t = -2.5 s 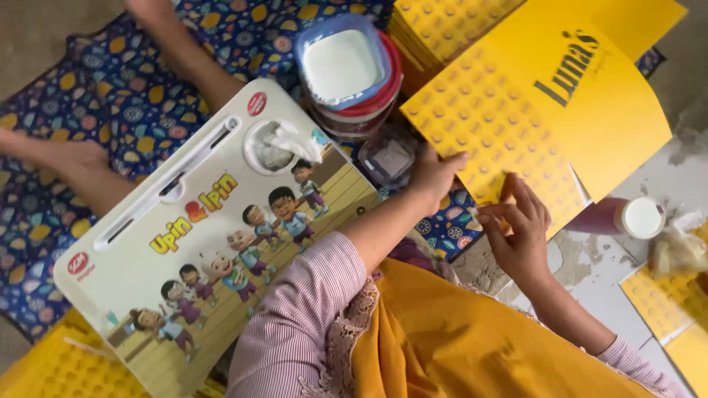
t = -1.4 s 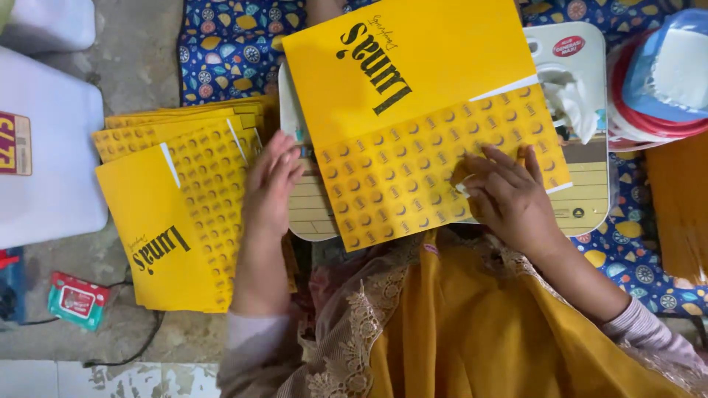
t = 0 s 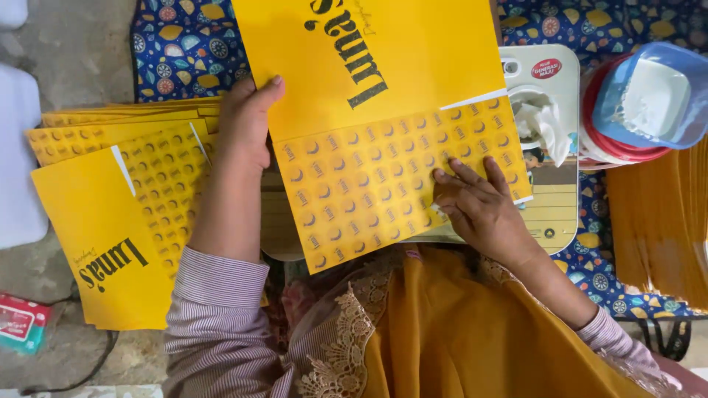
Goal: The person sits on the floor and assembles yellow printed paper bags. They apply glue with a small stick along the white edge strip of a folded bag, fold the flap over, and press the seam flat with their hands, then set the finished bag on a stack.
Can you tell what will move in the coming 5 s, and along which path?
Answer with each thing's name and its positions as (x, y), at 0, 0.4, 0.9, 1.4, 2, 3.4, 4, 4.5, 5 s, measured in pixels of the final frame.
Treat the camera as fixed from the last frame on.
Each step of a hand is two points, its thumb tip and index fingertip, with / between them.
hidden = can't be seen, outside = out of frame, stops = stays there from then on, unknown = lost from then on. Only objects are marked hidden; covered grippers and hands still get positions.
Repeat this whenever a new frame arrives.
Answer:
yellow Luna's paper bag: (382, 111) (381, 118) (384, 118) (378, 135) (358, 138) (361, 131) (348, 137) (356, 136) (362, 135)
small glue applicator stick: (440, 210) (437, 211) (438, 211) (504, 204) (590, 195) (697, 127) (647, 115) (644, 114) (652, 111)
left hand: (282, 81)/(284, 78) (281, 101)/(249, 78) (249, 64)/(243, 62) (275, 131)/(253, 105) (254, 139)/(236, 120) (276, 134)/(272, 110) (261, 133)/(251, 114) (268, 131)/(259, 115) (276, 132)/(268, 114)
right hand: (446, 202)/(443, 201) (446, 205)/(443, 206) (435, 208)/(436, 205) (554, 195)/(575, 191) (584, 203)/(605, 192) outside (675, 121)/(668, 126) (671, 122)/(665, 128) (691, 125)/(676, 126)

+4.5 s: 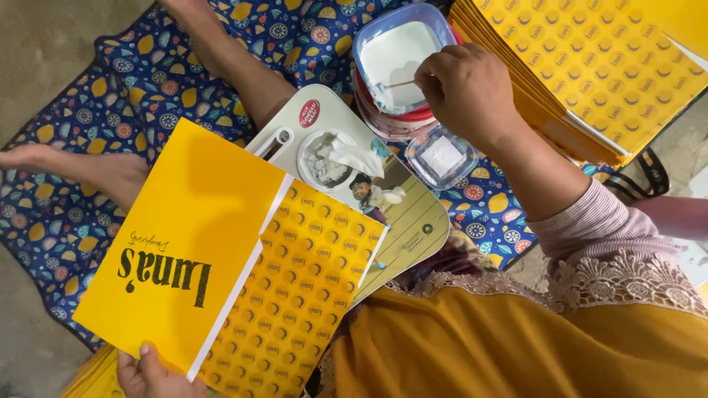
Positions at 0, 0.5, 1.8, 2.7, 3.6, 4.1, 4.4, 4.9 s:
yellow Luna's paper bag: (232, 265) (231, 267) (240, 265) (238, 266) (234, 266) (231, 277) (245, 279) (215, 315)
small glue applicator stick: (402, 84) (399, 83) (393, 93) (421, 116) (440, 152) (432, 130) (390, 171) (274, 223)
left hand: (146, 346)/(132, 337) (148, 346)/(133, 337) (152, 352)/(129, 351) (154, 353)/(130, 352) (152, 353)/(125, 353) (144, 367)/(124, 340) (164, 371)/(155, 350) (176, 374)/(158, 371)
right hand: (425, 73)/(426, 81) (435, 71)/(426, 80) (412, 89)/(412, 90) (447, 117)/(452, 124) (466, 150)/(463, 159) (467, 136)/(459, 141) (424, 188)/(427, 207) (294, 233)/(290, 229)

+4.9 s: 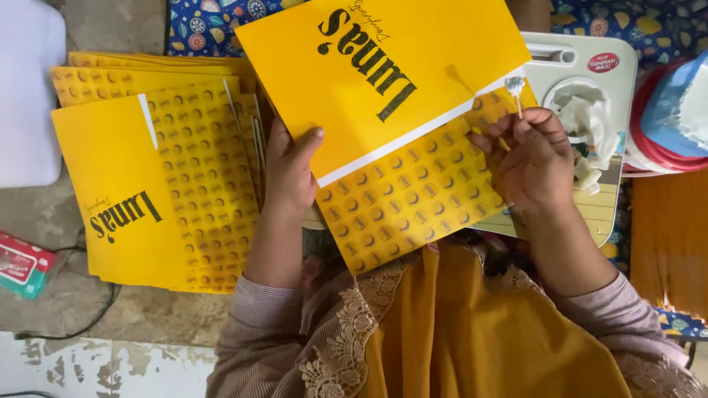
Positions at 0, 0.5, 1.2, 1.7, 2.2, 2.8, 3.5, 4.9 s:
yellow Luna's paper bag: (398, 116) (398, 114) (401, 92) (400, 88) (395, 86) (394, 87) (400, 96) (399, 97)
small glue applicator stick: (518, 102) (462, 142) (479, 129) (446, 136) (449, 132) (399, 180) (403, 200) (378, 204)
left hand: (321, 124)/(305, 107) (302, 156)/(293, 133) (341, 150)/(316, 122) (338, 155)/(311, 125) (335, 145)/(315, 122) (326, 144)/(318, 118) (348, 148)/(330, 132) (345, 155)/(332, 134)
right hand: (520, 125)/(523, 118) (476, 152)/(478, 146) (500, 136)/(504, 131) (474, 141)/(472, 136) (482, 144)/(482, 142) (430, 181)/(426, 181) (436, 201)/(430, 209) (408, 200)/(405, 211)

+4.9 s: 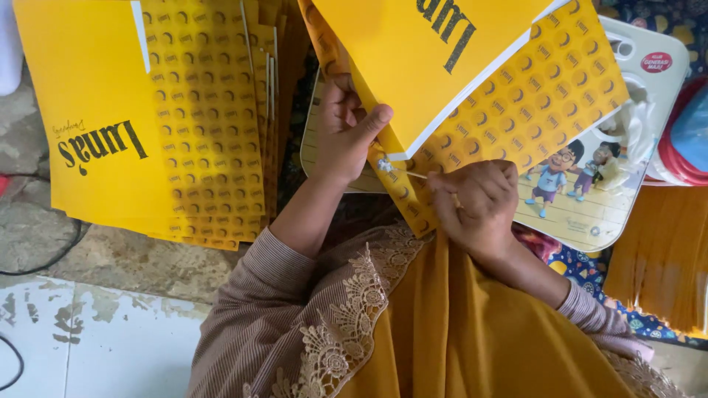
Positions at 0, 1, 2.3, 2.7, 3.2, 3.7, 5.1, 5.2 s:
small glue applicator stick: (408, 172) (411, 173) (445, 154) (445, 143) (430, 156) (487, 107) (545, 57) (546, 57)
left hand: (385, 112)/(370, 86) (382, 111)/(366, 85) (370, 106)/(359, 74) (357, 109)/(342, 74) (346, 113)/(340, 75) (351, 102)/(338, 91) (337, 113)/(339, 91) (338, 111)/(340, 83)
right hand: (441, 173)/(438, 184) (445, 174)/(443, 185) (488, 172)/(474, 170) (488, 159)/(477, 158) (466, 162)/(469, 173) (519, 129)/(516, 133) (574, 79)/(564, 83) (576, 79)/(565, 83)

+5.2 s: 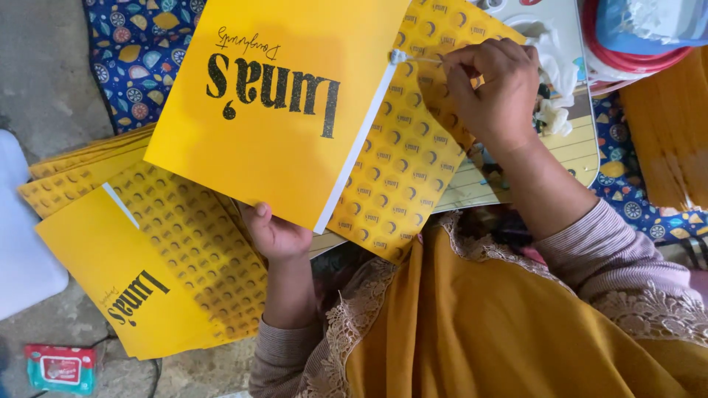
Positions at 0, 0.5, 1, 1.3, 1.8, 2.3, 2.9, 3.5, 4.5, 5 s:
yellow Luna's paper bag: (343, 94) (340, 96) (339, 96) (342, 97) (340, 96) (338, 97) (341, 97) (335, 106) stops
small glue applicator stick: (419, 59) (407, 90) (417, 69) (392, 123) (406, 90) (417, 68) (422, 64) (379, 155) (364, 193) (333, 245)
left hand: (266, 205)/(252, 187) (263, 204)/(248, 180) (264, 203)/(245, 177) (263, 202)/(239, 171) (265, 204)/(247, 179) (263, 205)/(245, 178) (267, 205)/(245, 181) (268, 199)/(246, 179) (279, 190)/(255, 174) (276, 189)/(248, 165)
right hand: (457, 62)/(450, 70) (452, 90)/(440, 100) (459, 73)/(447, 82) (429, 124)/(422, 126) (448, 86)/(439, 98) (456, 71)/(449, 80) (459, 67)/(452, 72) (422, 151)/(407, 155) (400, 184)/(399, 198) (366, 227)/(358, 235)

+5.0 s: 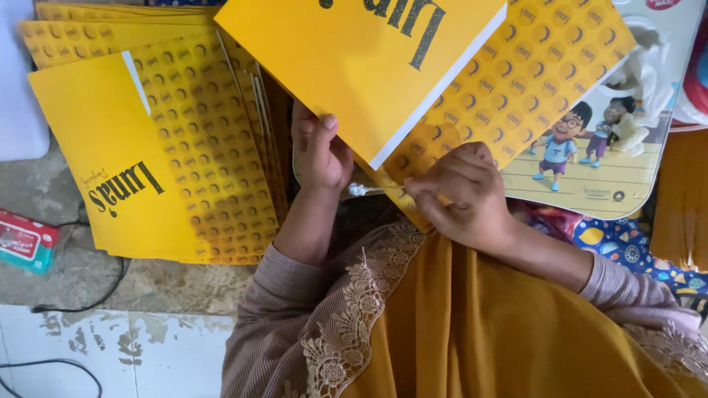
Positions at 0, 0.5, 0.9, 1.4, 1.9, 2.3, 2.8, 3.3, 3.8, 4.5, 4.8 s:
yellow Luna's paper bag: (427, 46) (428, 49) (427, 49) (428, 47) (427, 47) (426, 49) (427, 49) (430, 46) (429, 40) (437, 31) (434, 32)
small glue applicator stick: (381, 189) (402, 167) (397, 176) (405, 167) (397, 168) (410, 162) (444, 118) (478, 77) (509, 41) (540, 20) (519, 42)
left hand: (330, 115)/(310, 77) (333, 115)/(311, 77) (334, 113)/(317, 77) (341, 112)/(323, 79) (341, 114)/(324, 84) (337, 109)/(319, 84) (325, 123)/(310, 95) (328, 121)/(319, 96) (322, 126)/(310, 123) (321, 122)/(309, 82) (319, 120)/(310, 81)
right hand: (422, 180)/(410, 187) (442, 168)/(431, 168) (441, 173)/(428, 180) (438, 167)/(439, 177) (432, 167)/(426, 176) (459, 162)/(443, 168) (489, 126)/(479, 134) (518, 91)/(506, 95) (545, 59)/(535, 57) (570, 41)/(562, 42) (556, 64)/(546, 70)

